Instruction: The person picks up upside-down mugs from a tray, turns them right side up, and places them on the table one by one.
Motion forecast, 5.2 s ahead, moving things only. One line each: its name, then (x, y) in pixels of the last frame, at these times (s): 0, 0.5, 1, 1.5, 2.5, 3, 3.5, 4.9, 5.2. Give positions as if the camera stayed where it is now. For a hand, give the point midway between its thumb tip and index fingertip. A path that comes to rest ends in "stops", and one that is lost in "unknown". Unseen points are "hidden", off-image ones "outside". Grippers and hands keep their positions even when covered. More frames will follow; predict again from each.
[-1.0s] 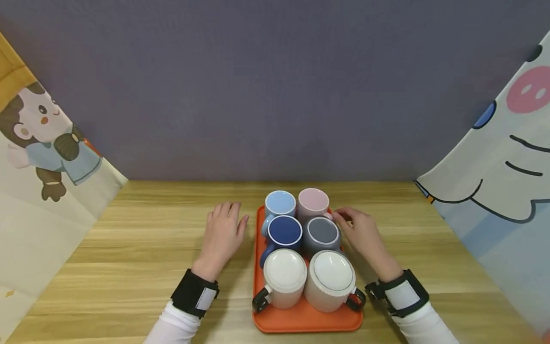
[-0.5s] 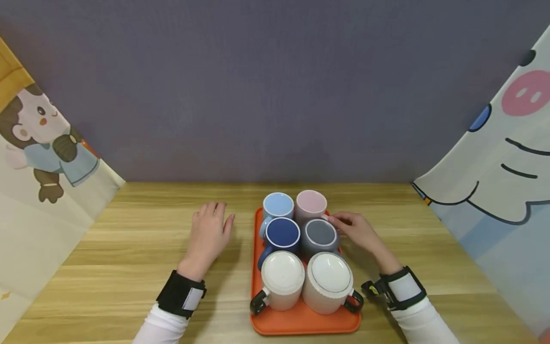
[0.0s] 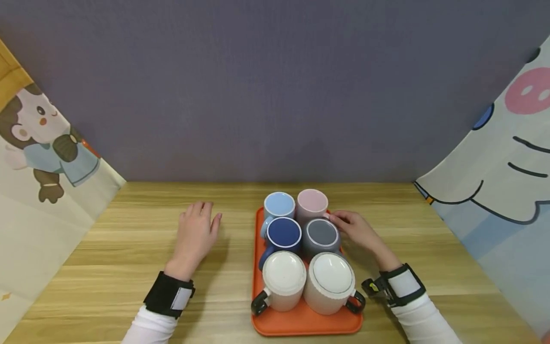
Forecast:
pink mug: (312, 204) (312, 204) (312, 204) (313, 204) (328, 186) (328, 176) (323, 169) (321, 157) (322, 153)
left hand: (216, 211) (195, 211) (181, 213) (187, 212) (217, 195) (238, 190) (260, 189) (299, 180) (306, 181)
right hand: (332, 219) (330, 217) (331, 218) (333, 215) (355, 193) (359, 184) (353, 177) (348, 166) (349, 165)

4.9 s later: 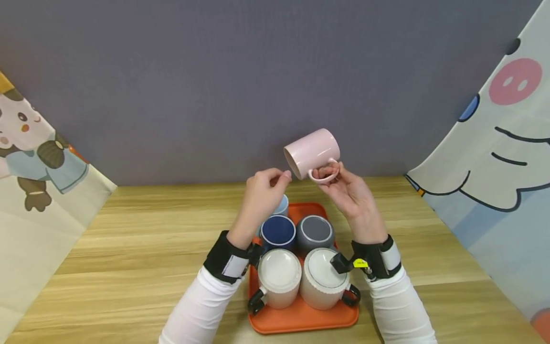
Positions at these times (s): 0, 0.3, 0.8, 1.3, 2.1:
pink mug: (313, 154) (314, 150) (308, 149) (303, 151) (296, 151)
left hand: (292, 178) (299, 179) (306, 179) (305, 178) (293, 171)
right hand: (340, 162) (341, 161) (335, 161) (328, 166) (314, 169)

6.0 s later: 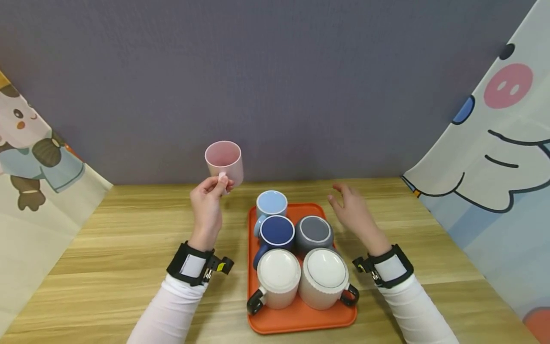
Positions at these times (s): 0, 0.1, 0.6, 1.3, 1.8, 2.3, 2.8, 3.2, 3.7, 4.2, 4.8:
pink mug: (224, 163) (223, 164) (214, 170) (204, 174) (198, 178) (199, 184) (205, 184) (205, 185) stops
left hand: (228, 177) (226, 178) (216, 181) (205, 183) (198, 184) (198, 188) (203, 189) (203, 190) (202, 191) (200, 195) (186, 188)
right hand: (336, 191) (335, 193) (343, 202) (347, 205) (355, 206) (362, 208) (371, 209) (376, 212) unknown

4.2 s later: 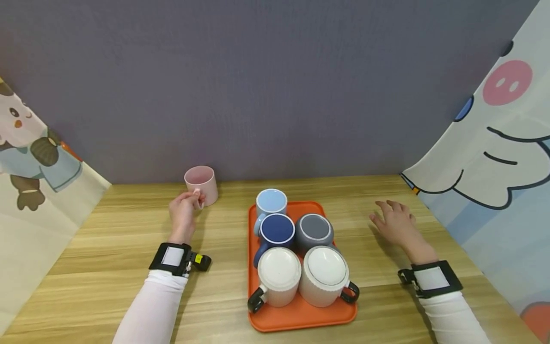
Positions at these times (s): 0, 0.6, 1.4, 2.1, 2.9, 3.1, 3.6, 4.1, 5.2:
left hand: (199, 194) (184, 187) (220, 187) (236, 194) (256, 211) (261, 218) (264, 223) (265, 222) (260, 216)

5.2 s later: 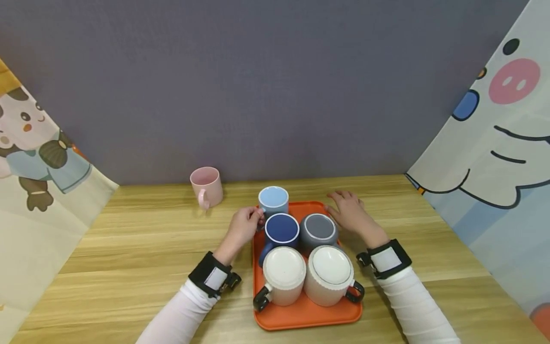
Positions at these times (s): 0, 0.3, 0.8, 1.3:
light blue mug: (274, 203) (271, 199) (264, 187) (259, 175)
left hand: (265, 215) (262, 211) (256, 195) (247, 184)
right hand: (330, 201) (330, 196) (335, 191) (334, 185)

